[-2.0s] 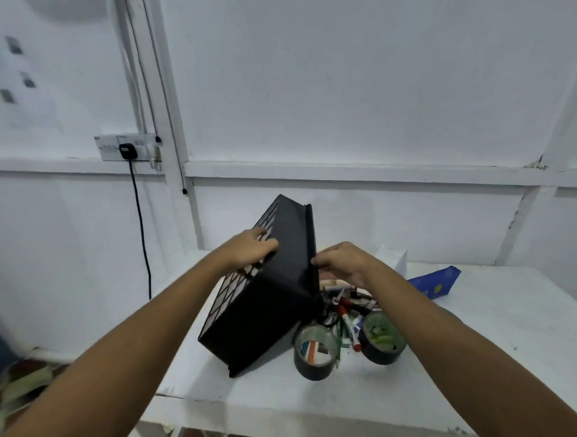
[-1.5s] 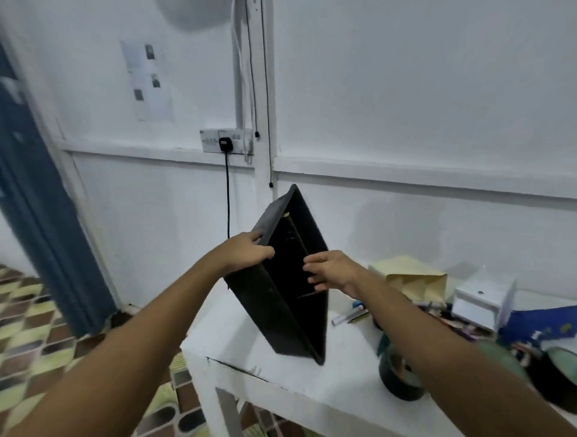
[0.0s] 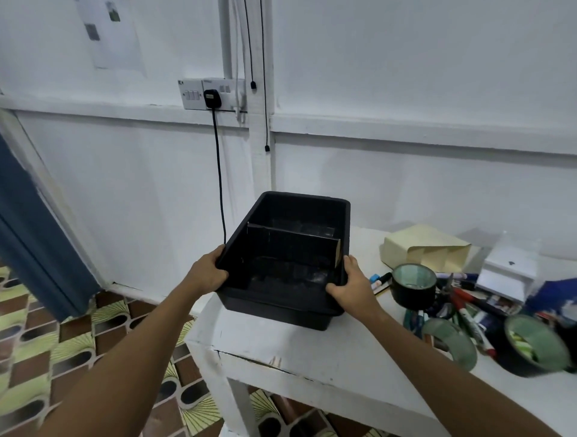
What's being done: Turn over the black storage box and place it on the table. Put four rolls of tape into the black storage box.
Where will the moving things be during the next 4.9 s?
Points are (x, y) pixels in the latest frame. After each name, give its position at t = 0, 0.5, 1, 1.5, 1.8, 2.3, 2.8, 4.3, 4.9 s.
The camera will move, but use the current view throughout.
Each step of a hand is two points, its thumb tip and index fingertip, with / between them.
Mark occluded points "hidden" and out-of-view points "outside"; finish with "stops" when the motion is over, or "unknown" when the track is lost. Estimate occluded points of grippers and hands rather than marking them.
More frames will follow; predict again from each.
black tape roll: (414, 286) (414, 286) (425, 286) (425, 286) (421, 281) (334, 190) (286, 191) (285, 208) (284, 209)
black tape roll: (449, 344) (449, 344) (449, 344) (446, 349) (447, 325) (381, 206) (311, 204) (307, 217) (307, 217)
left hand: (224, 274)/(236, 249) (249, 256)/(251, 246) (410, 274)/(413, 257) (408, 296)/(412, 285) (405, 282)/(403, 278) (322, 196)/(319, 196) (279, 202)/(275, 202) (287, 211)/(290, 208) (489, 247)/(496, 238)
right hand: (326, 284)/(342, 256) (336, 271)/(343, 257) (465, 313)/(465, 309) (453, 334)/(445, 324) (460, 309)/(451, 308) (400, 199)/(394, 199) (326, 204)/(325, 204) (304, 220)/(318, 212) (533, 267)/(540, 254)

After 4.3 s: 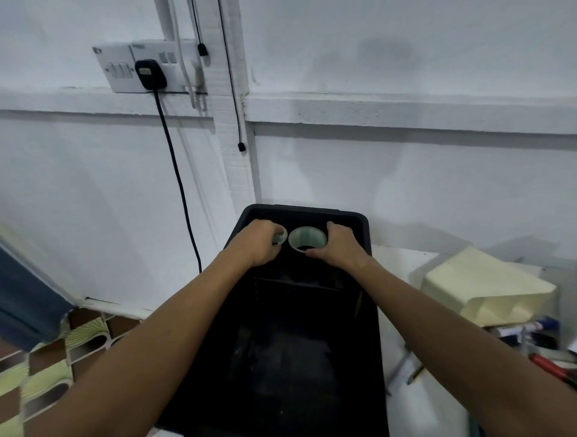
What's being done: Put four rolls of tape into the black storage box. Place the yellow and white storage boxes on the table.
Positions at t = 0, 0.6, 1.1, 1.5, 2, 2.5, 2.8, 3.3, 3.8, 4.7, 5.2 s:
black tape roll: outside outside outside outside (498, 255) (296, 232) (291, 246) (287, 255) (290, 266) (283, 267) (283, 267)
black tape roll: outside outside outside outside (575, 268) (340, 237) (328, 250) (325, 260) (324, 269) (335, 271) (341, 271)
left hand: (279, 244)/(283, 235) outside outside outside (508, 265)/(495, 259) (290, 241)/(287, 235) (286, 257)/(283, 253) (283, 273)/(281, 266) (282, 276)/(287, 280) (475, 274)/(463, 242) (465, 291)/(470, 258)
right hand: (304, 253)/(323, 237) outside outside outside outside (356, 252)/(356, 256) (343, 263)/(335, 255) (340, 280)/(332, 273) (348, 277)/(333, 280) (520, 292)/(506, 253) (542, 284)/(523, 262)

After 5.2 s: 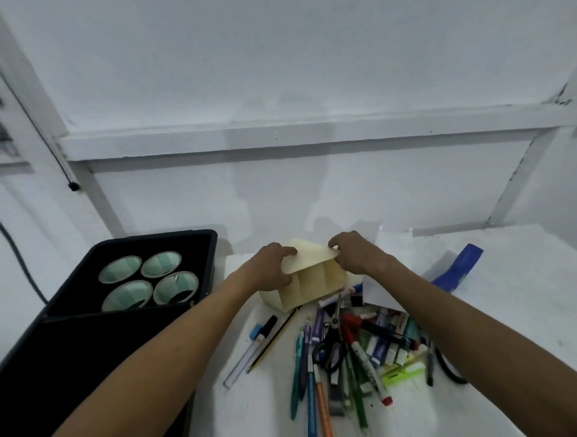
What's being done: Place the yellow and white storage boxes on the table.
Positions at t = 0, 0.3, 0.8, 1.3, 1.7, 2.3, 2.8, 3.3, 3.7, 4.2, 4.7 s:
yellow storage box: (305, 275) (281, 244) (267, 240) (259, 256) (258, 255) (260, 261) stops
white storage box: (389, 268) (389, 268) (389, 268) (389, 268) (389, 268) (385, 266) (376, 258) (332, 211) (318, 225) stops
left hand: (288, 277)/(293, 248) (256, 242)/(262, 229) (257, 258)/(256, 232) (252, 292)/(244, 246) (249, 279)/(237, 246) (371, 293)/(365, 246) (360, 248)/(361, 234) (326, 201)/(332, 185) (313, 231)/(309, 192) (307, 231)/(303, 197) (308, 232)/(292, 202)
right hand: (339, 256)/(329, 243) (293, 231)/(312, 202) (275, 260)/(277, 232) (269, 275)/(269, 238) (273, 267)/(280, 229) (399, 302)/(415, 247) (395, 254)/(404, 260) (336, 210)/(337, 193) (327, 207)/(323, 198) (328, 223)/(323, 195) (329, 237)/(338, 223)

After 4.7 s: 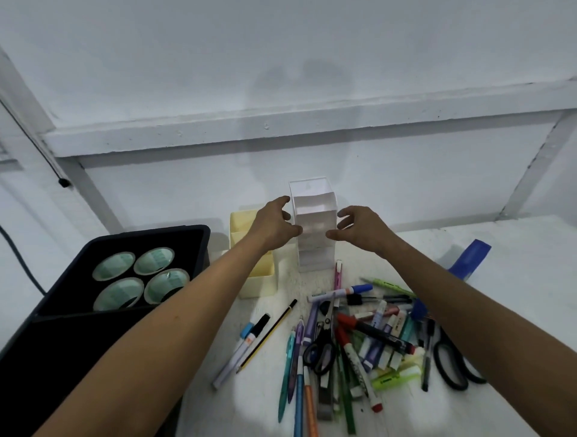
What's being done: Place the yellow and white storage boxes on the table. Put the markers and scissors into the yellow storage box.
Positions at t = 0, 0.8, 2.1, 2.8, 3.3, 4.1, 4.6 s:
white marker with black cap: (241, 351) (242, 351) (217, 254) (225, 239) (229, 246) (230, 250) (231, 252)
white marker with blue cap: (340, 293) hidden (271, 245) (247, 238) (243, 244) (241, 248) (239, 251)
left hand: (303, 229)/(287, 196) (235, 345)/(232, 336) (204, 239)/(205, 233) (219, 224)/(222, 228) (227, 246)/(231, 253) (251, 257)/(249, 237) (323, 350)/(321, 320)
right hand: (325, 235)/(336, 218) (311, 302)/(303, 288) (253, 227)/(254, 226) (241, 227)/(242, 223) (240, 246)/(239, 239) (291, 267)/(288, 251) (373, 321)/(369, 313)

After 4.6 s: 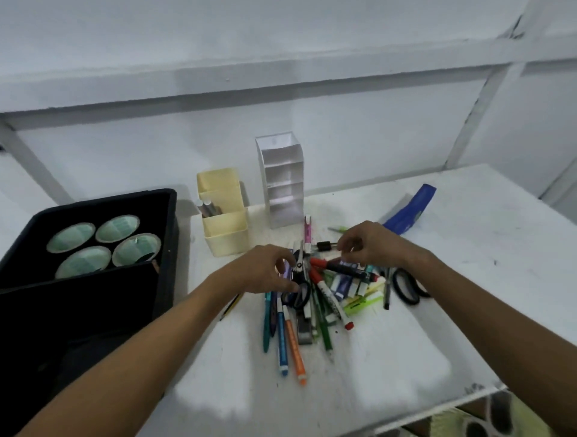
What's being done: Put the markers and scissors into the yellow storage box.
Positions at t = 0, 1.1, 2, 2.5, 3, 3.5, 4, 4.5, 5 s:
small black scissors: (298, 287) (307, 270) (196, 129) (194, 161) (205, 174) stops
large black scissors: (408, 282) (413, 276) (249, 118) (217, 151) (220, 170) (224, 174) stops
white marker with red cap: (331, 298) (331, 298) (331, 298) (331, 298) (331, 298) (331, 298) (335, 304) (339, 283) (259, 202)
black marker with red cap: (343, 269) (343, 269) (343, 269) (343, 269) (343, 269) (343, 269) (350, 274) (348, 266) (293, 208)
left hand: (301, 286)/(297, 263) (318, 300)/(309, 275) (195, 92)/(199, 109) (190, 130)/(190, 152) (194, 160)/(204, 172) (234, 176)/(233, 184) (331, 295)/(338, 282) (336, 289)/(342, 276) (263, 201)/(258, 175)
right hand: (342, 257)/(338, 251) (397, 303)/(413, 282) (254, 110)/(269, 83) (205, 137)/(227, 127) (204, 153)/(224, 148) (269, 186)/(272, 182) (360, 282)/(360, 263) (362, 272)/(360, 265) (298, 196)/(299, 185)

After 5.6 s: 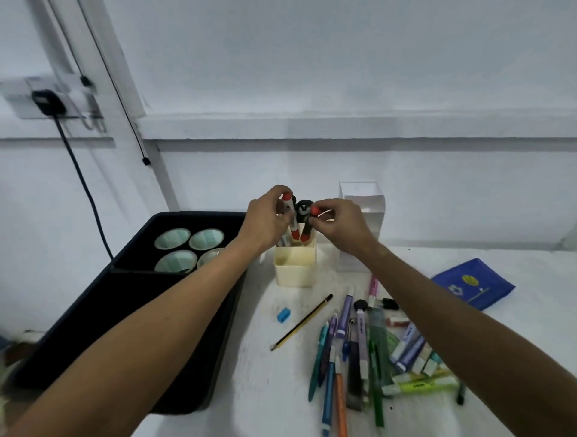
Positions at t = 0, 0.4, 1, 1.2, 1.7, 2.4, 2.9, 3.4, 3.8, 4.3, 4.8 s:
white marker with red cap: (291, 216) (294, 224) (294, 233) (293, 238) stops
black marker with red cap: (309, 224) (311, 233) (308, 237) (306, 239) (306, 239) (306, 239) (306, 239) (306, 239) (306, 239) (306, 239) hidden
thin black-capped marker: (401, 305) (401, 305) (401, 305) (401, 305) (401, 305) (401, 305) (405, 307) (396, 294) (331, 228) (270, 220) (278, 245)
thin black-capped marker: (462, 393) (462, 393) (462, 393) (462, 393) (462, 393) (462, 393) (476, 372) (480, 385) (393, 289) (300, 251) (300, 252)
left hand: (292, 210)/(293, 194) (296, 219)/(294, 202) (295, 228)/(297, 222) (296, 232)/(295, 223) (300, 259)/(305, 243) (396, 292)/(400, 284) (393, 312)/(391, 312) (378, 292)/(369, 292) (326, 249)/(328, 237) (273, 227)/(274, 229) (282, 246)/(279, 249)
right hand: (312, 219)/(310, 212) (315, 232)/(312, 228) (306, 236)/(308, 228) (314, 247)/(316, 232) (363, 279)/(362, 268) (468, 340)/(465, 336) (461, 355)/(474, 364) (464, 355)/(462, 353) (382, 273)/(378, 268) (311, 260)/(307, 249) (306, 255)/(303, 247)

